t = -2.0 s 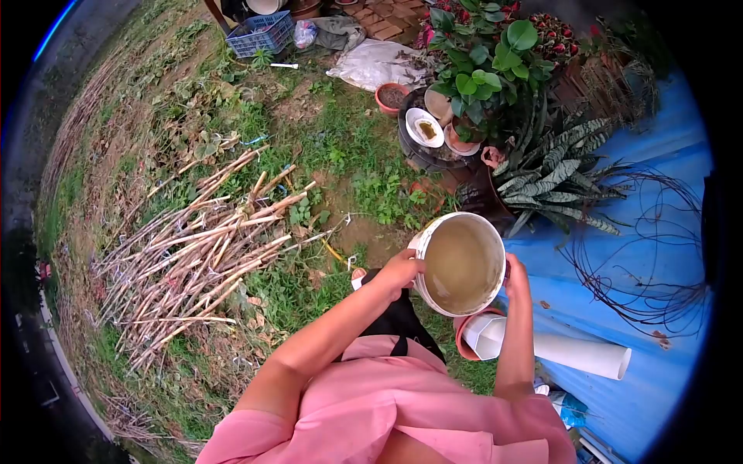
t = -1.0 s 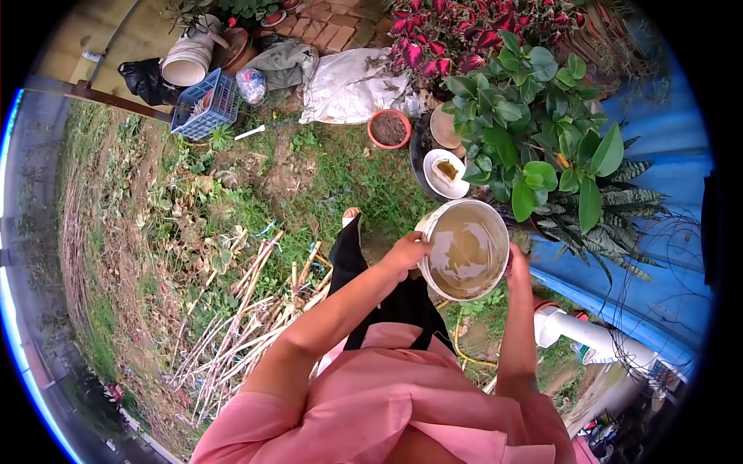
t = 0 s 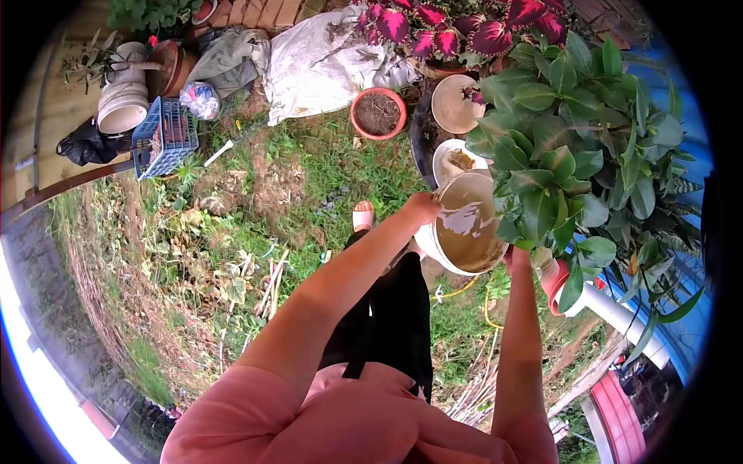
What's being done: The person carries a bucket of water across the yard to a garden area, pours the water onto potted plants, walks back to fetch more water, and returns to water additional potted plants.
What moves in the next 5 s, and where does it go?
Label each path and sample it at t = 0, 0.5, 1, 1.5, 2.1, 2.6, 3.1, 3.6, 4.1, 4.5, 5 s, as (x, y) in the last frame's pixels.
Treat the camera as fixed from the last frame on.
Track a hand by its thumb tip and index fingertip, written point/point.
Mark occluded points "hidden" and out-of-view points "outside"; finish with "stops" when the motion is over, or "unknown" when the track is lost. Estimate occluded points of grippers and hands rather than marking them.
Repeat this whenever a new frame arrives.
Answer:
white plastic bucket: (463, 225) (467, 219) (470, 228) (475, 241) (480, 257) (481, 260) (431, 259) (311, 212) (200, 101) (165, 56) (122, 58)
left hand: (441, 205)/(437, 207) (451, 194)/(446, 197) (454, 202)/(447, 210) (459, 214)/(451, 224) (464, 228)/(458, 234) (459, 240)/(456, 234) (390, 240)/(391, 231) (245, 192)/(257, 174) (140, 103)/(157, 104) (137, 74)/(148, 77) (106, 74)/(113, 74)
right hand: (515, 231)/(509, 232) (524, 227)/(520, 223) (527, 229)/(521, 227) (533, 242)/(524, 244) (539, 254)/(529, 256) (539, 262)/(530, 261) (477, 282)/(474, 268) (386, 242)/(388, 213) (273, 76)/(278, 77) (184, 28)/(194, 29) (134, 39)/(139, 40)

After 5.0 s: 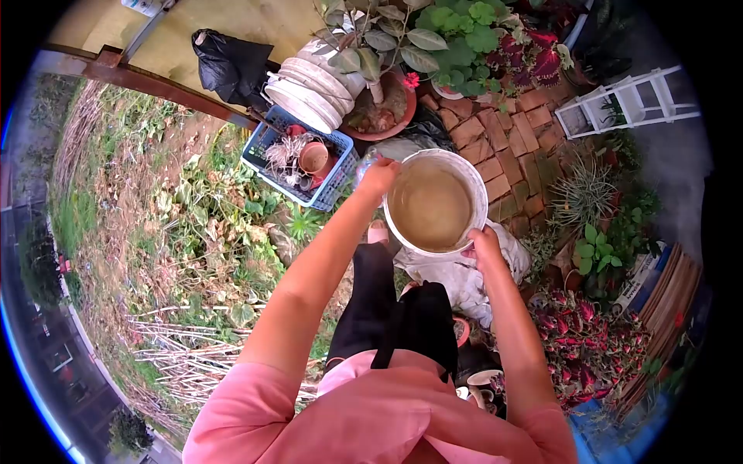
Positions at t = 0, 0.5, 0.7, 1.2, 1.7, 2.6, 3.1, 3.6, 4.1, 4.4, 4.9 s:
white plastic bucket: (435, 203) (400, 131) (404, 130) (403, 129) (410, 128) (481, 149) (534, 295) (544, 330) (592, 299) (608, 288) (624, 290)
left hand: (397, 163)/(396, 165) (313, 252)/(317, 250) (321, 362)/(323, 363) (369, 365)/(373, 366) (368, 370)/(372, 369) (314, 347)/(316, 346) (276, 277)/(276, 276) (415, 190)/(407, 189) (535, 142)/(526, 142) (575, 113)/(566, 112) (631, 100)/(625, 98)
right hand: (470, 233)/(466, 226) (423, 139)/(425, 141) (422, 131)/(425, 134) (422, 127)/(425, 130) (425, 122)/(430, 123) (501, 178)/(498, 180) (533, 319)/(530, 319) (536, 355)/(530, 353) (583, 321)/(577, 318) (602, 306)/(598, 303) (621, 302)/(618, 300)

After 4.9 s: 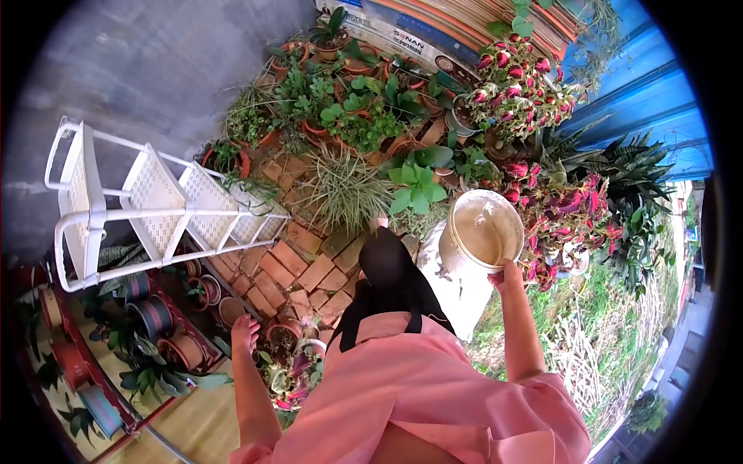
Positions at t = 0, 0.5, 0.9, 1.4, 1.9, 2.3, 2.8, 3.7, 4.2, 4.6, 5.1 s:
white plastic bucket: (482, 234) (464, 151) (446, 111) (437, 108) (438, 112) (439, 108) (438, 93) (432, 81) (408, 60) (387, 51) (382, 55)
left hand: (247, 316)/(250, 316) (161, 182)/(149, 206) (145, 187)/(151, 191) (154, 183)/(156, 189) (160, 173)/(161, 182) (161, 174)/(165, 179) (154, 183)/(156, 190) (155, 176)/(156, 183) (156, 173)/(155, 178) (154, 175)/(154, 181) (155, 179)/(156, 183)
right hand: (501, 259)/(497, 260) (481, 173)/(477, 177) (461, 125)/(458, 130) (448, 113)/(448, 119) (449, 110)/(450, 119) (451, 110)/(451, 119) (454, 96)/(454, 103) (448, 82)/(449, 90) (426, 56)/(429, 64) (399, 42)/(404, 48) (391, 41)/(396, 47)

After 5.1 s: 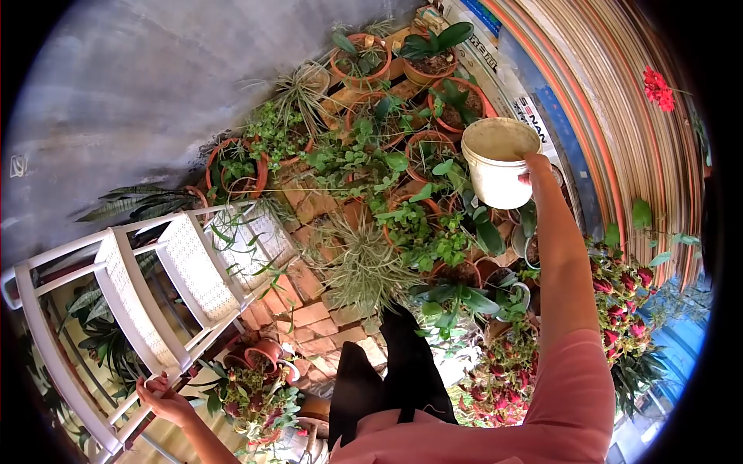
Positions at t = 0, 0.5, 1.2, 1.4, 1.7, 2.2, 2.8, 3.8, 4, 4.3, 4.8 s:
white plastic bucket: (500, 161) (501, 163) (504, 174) (500, 184) (493, 190) (496, 192) (498, 195) (445, 143) (436, 140) (436, 140) (443, 134)
right hand: (525, 153)/(525, 160) (526, 152)/(526, 162) (536, 179)/(540, 187) (529, 183)/(538, 191) (520, 189)/(533, 196) (522, 191)/(537, 197) (524, 193)/(539, 200) (472, 132)/(484, 140) (456, 126)/(476, 130) (454, 122)/(475, 125) (456, 118)/(481, 118)

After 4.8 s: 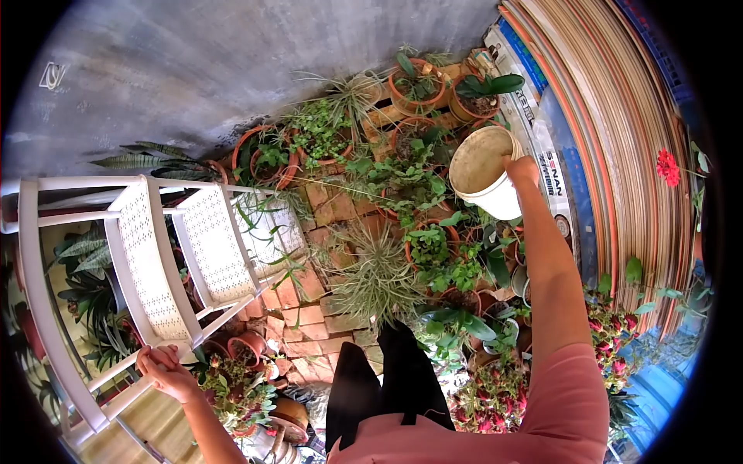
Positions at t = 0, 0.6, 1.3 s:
white plastic bucket: (489, 172) (501, 190) (513, 258)
right hand: (505, 160)/(522, 165) (535, 197)/(533, 206) (552, 262)/(551, 264)

